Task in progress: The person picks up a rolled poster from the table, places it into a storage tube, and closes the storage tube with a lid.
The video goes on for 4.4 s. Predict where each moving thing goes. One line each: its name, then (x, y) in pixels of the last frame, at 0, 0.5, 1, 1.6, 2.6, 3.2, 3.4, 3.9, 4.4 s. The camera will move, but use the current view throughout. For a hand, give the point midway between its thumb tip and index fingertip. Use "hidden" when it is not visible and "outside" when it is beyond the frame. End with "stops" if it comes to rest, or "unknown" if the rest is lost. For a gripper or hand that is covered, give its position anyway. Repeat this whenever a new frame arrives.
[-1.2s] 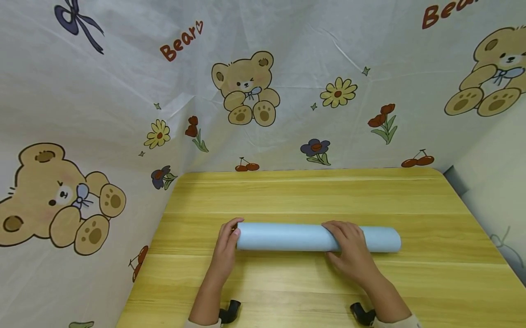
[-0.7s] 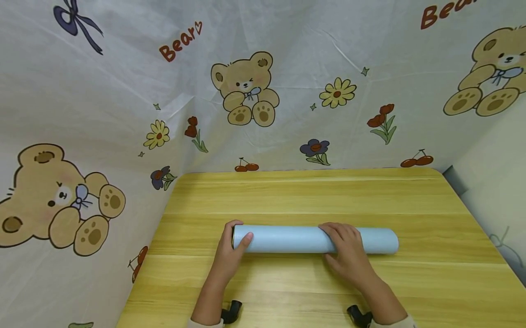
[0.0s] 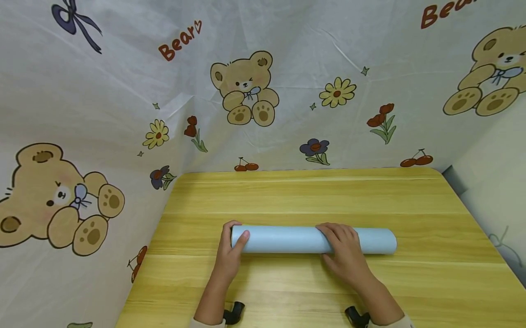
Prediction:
light blue storage tube: (313, 240) (312, 240) (308, 239) (295, 233) stops
left hand: (248, 229) (246, 230) (240, 227) (229, 222) (228, 229) stops
right hand: (323, 243) (322, 242) (321, 241) (343, 229) (362, 228) (360, 227) unknown

